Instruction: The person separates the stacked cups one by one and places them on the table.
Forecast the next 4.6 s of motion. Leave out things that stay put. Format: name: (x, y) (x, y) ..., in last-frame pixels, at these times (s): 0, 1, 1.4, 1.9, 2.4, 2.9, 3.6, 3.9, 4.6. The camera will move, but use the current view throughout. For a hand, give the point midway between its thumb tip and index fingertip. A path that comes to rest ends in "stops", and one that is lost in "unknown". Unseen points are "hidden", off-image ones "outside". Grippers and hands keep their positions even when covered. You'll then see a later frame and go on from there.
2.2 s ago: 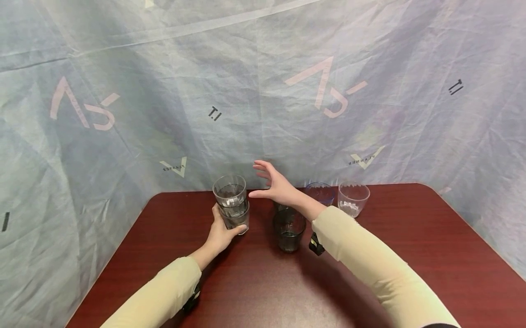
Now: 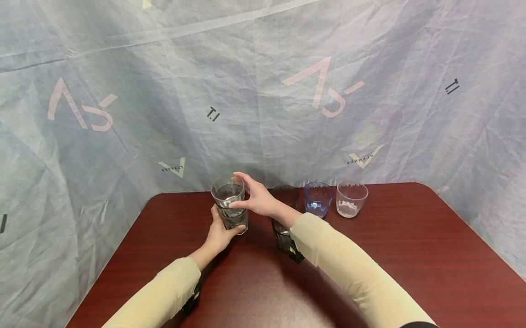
clear plastic cup: (229, 193) (231, 190) (232, 184) (246, 176) (288, 166) (322, 179) (343, 201) (341, 207) (328, 226)
right hand: (231, 189) (234, 186) (236, 180) (250, 168) (294, 158) (329, 173) (352, 197) (348, 204) (335, 220)

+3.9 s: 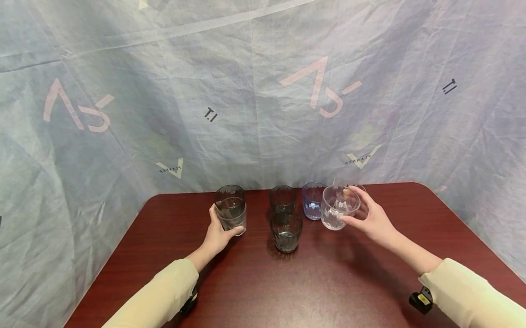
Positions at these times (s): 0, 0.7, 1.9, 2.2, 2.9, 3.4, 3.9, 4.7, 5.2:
clear plastic cup: (339, 207) (326, 227) stops
dark grey plastic cup: (230, 204) (230, 204) (230, 204) (230, 204) (230, 204) (230, 204) (230, 204) (230, 203) (233, 189)
right hand: (346, 204) (333, 221) (321, 197) (297, 191) (263, 179) (246, 189) (234, 197) (233, 197) (238, 184)

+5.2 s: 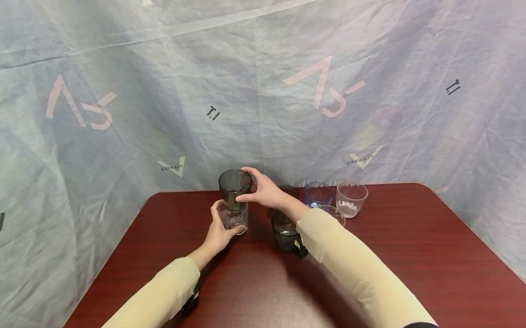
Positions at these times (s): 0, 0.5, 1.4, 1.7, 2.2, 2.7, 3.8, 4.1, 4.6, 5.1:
dark grey plastic cup: (236, 189) (249, 174) (307, 167) (331, 172) (367, 188) (374, 210) (364, 224) stops
right hand: (240, 183) (254, 168) (314, 162) (340, 168) (376, 185) (383, 207) (371, 219) stops

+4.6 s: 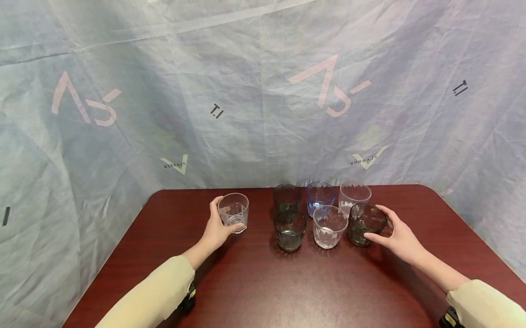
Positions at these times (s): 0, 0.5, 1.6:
clear plastic cup: (234, 212) (236, 222) (297, 271)
left hand: (233, 211) (234, 221) (297, 270)

